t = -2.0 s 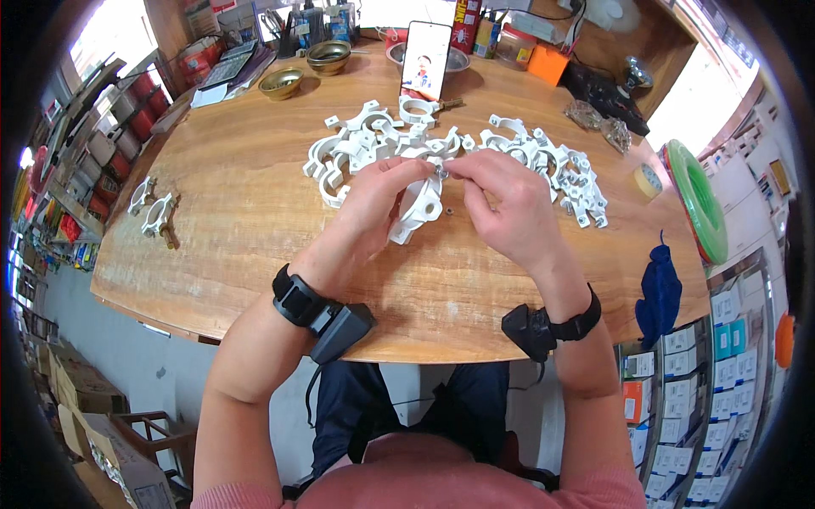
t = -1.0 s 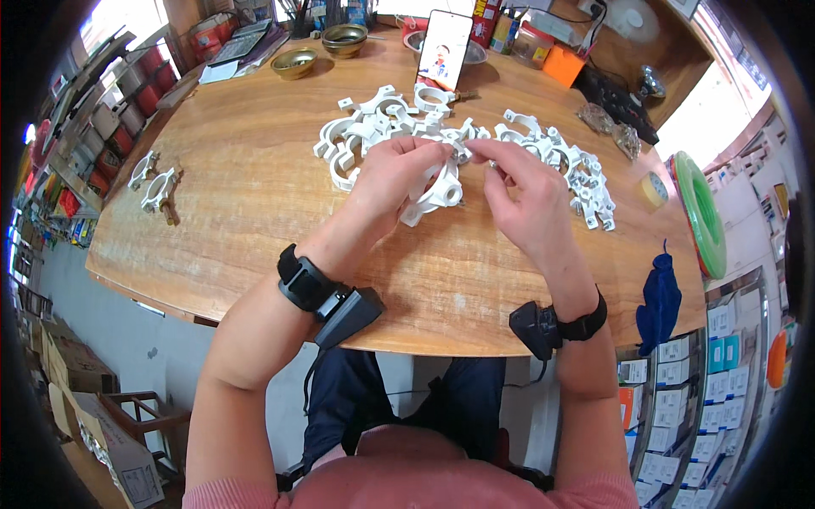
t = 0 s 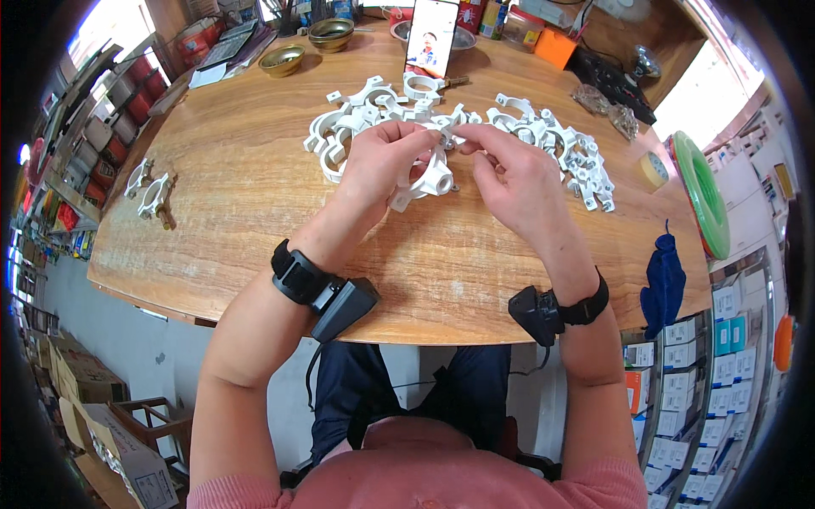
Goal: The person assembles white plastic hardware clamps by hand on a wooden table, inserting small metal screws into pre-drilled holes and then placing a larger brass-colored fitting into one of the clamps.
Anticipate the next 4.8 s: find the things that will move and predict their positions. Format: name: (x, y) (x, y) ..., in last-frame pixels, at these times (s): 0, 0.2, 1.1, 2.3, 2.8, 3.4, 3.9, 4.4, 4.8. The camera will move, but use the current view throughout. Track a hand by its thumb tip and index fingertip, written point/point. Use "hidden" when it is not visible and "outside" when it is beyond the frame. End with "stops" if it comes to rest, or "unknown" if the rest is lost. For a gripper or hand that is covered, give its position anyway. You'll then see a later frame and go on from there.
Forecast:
white plastic ring clamp: (428, 171) (426, 170) (426, 171) (445, 155) (437, 143) (438, 153) (446, 144) (443, 148) (443, 152)
left hand: (433, 135)/(432, 139) (433, 133)/(432, 138) (428, 134)/(428, 138) (474, 184)/(454, 137) (469, 177)/(443, 132) (471, 187)/(444, 134) (475, 179)/(454, 129) (467, 187)/(444, 129) (475, 190)/(452, 134)
right hand: (482, 159)/(462, 144) (480, 159)/(461, 146) (479, 160)/(461, 148) (477, 151)/(475, 133) (483, 146)/(471, 135) (476, 150)/(465, 135) (481, 149)/(478, 132) stops

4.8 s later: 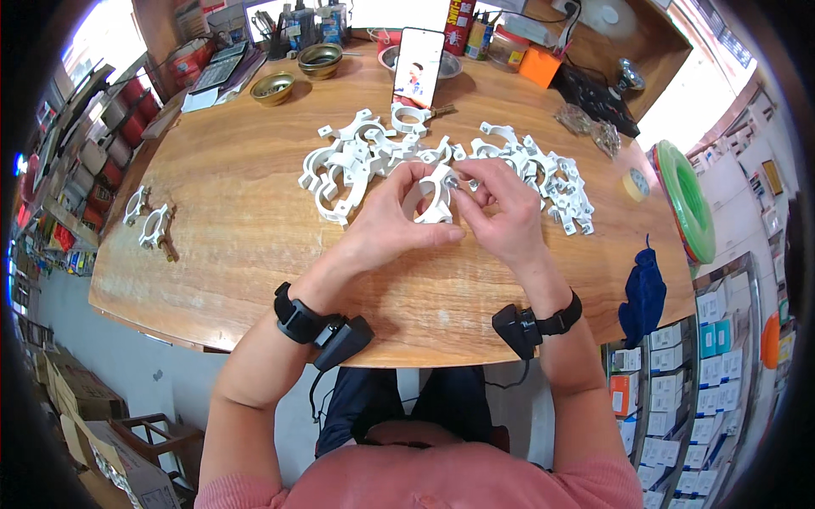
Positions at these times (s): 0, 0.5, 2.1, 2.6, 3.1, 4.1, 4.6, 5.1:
white plastic ring clamp: (430, 196) (433, 202) (406, 187) (441, 194) (459, 236) (416, 193) (429, 219) (452, 225)
small metal screw: (453, 182) (453, 188) hidden hidden hidden (430, 219) (435, 257) hidden
small metal screw: hidden hidden hidden hidden hidden (473, 218) (470, 181) (464, 175)
left hand: (459, 234)/(438, 176) (461, 249)/(443, 187) (376, 148)/(425, 161) (403, 164)/(423, 162) (451, 218)/(459, 212) (392, 153)/(405, 172) (411, 177)/(417, 201) (440, 207)/(449, 208)
right hand: (461, 191)/(461, 177) (465, 203)/(465, 187) (422, 237)/(430, 193) (462, 197)/(460, 172) (464, 193)/(456, 178) (488, 215)/(493, 208) (480, 194)/(480, 182) (469, 193)/(472, 178)

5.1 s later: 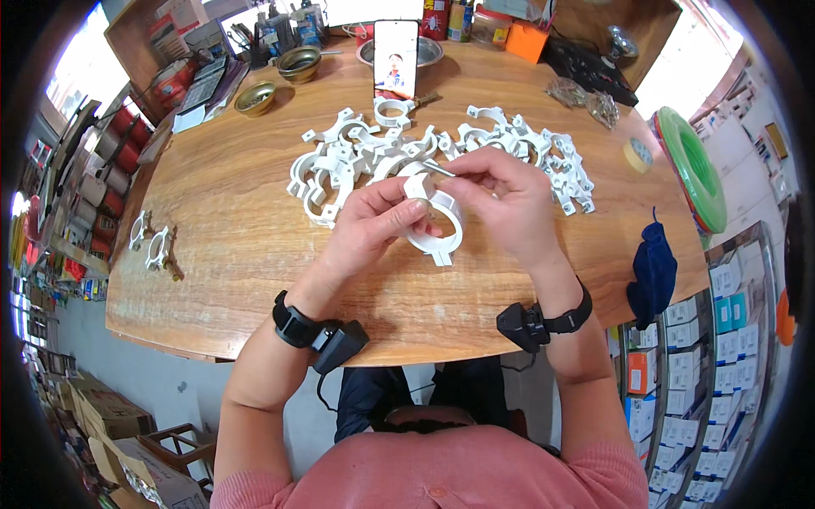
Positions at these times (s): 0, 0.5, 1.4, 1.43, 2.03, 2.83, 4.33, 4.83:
white plastic ring clamp: (434, 221) (437, 221) (417, 214) (412, 215) (397, 224) (405, 236) (408, 244) (414, 240)
small metal screw: hidden hidden (421, 253) (415, 250) (384, 256) (392, 264) (391, 270) (397, 266)
small metal screw: (439, 169) (439, 183) (430, 167) (428, 166) (424, 181) (419, 202) (427, 210) (433, 205)
left hand: (419, 204)/(431, 204) (424, 208)/(437, 189) (395, 179)/(406, 177) (390, 175)/(403, 175) (394, 183)/(406, 187) (408, 189)/(419, 202) (416, 199)/(427, 209) (417, 196)/(433, 203)
right hand: (447, 187)/(448, 171) (445, 187)/(446, 171) (443, 168)/(436, 165) (444, 176)/(437, 170) (444, 217)/(444, 207) (432, 213)/(429, 197) stops

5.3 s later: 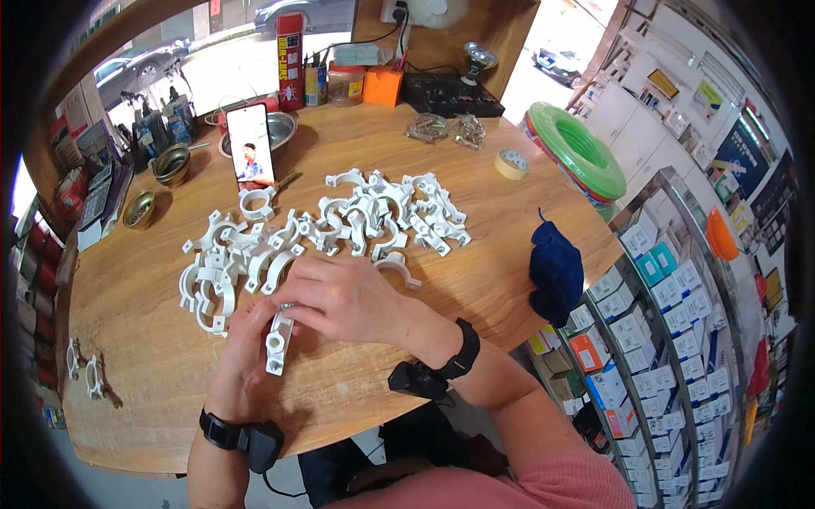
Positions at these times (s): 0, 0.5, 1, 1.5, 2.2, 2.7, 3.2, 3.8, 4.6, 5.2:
white plastic ring clamp: (279, 340) (280, 337) (290, 332) (289, 328) (290, 329) (286, 326) (289, 326) (289, 323) (283, 315) (279, 312)
small metal screw: (275, 366) (276, 363) (284, 358) (282, 354) (286, 356) (281, 353) (283, 353) (285, 352) (279, 344) (273, 341)
small metal screw: (287, 307) (287, 303) (290, 302) (291, 296) (292, 296) (288, 296) (292, 291) (291, 288) (287, 281) (285, 280)
left hand: (271, 297)/(285, 301) (274, 297)/(289, 299) (282, 290)/(299, 296) (283, 287)/(296, 295) (281, 287)/(295, 299) (280, 283)/(294, 292) (279, 286)/(296, 291) (276, 284)/(295, 287) (281, 288)/(290, 288) (278, 285)/(286, 285)
right hand: (294, 311)/(289, 300) (293, 311)/(289, 297) (301, 304)/(296, 296) (299, 301)/(293, 288) (304, 301)/(298, 289) (299, 300)/(294, 288) (303, 297)/(297, 287) (302, 294)/(298, 282) (310, 280)/(297, 270) (313, 278)/(295, 271)

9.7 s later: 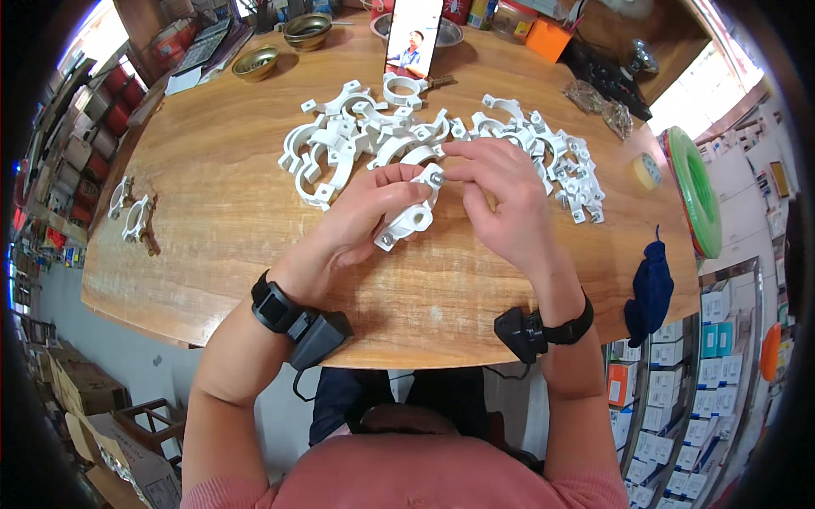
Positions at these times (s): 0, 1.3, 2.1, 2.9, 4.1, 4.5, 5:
white plastic ring clamp: (410, 211) (410, 209) (414, 208) (418, 195) (407, 202) (427, 236) (429, 243)
small metal screw: (387, 239) (386, 239) (390, 239) hidden hidden (404, 265) (404, 270)
small metal screw: (437, 178) (434, 178) (440, 182) (452, 169) (653, 139) hidden hidden
left hand: (426, 188)/(433, 182) (428, 191)/(431, 178) (432, 194)/(433, 178) (419, 179)/(421, 157) (399, 162)/(413, 184) (420, 194)/(426, 226) (428, 201)/(432, 228)
right hand: (472, 183)/(455, 173) (474, 185)/(455, 176) (457, 188)/(449, 178) (451, 177)/(460, 172) (667, 120)/(659, 115) (608, 202)/(617, 178) (621, 152)/(627, 137)

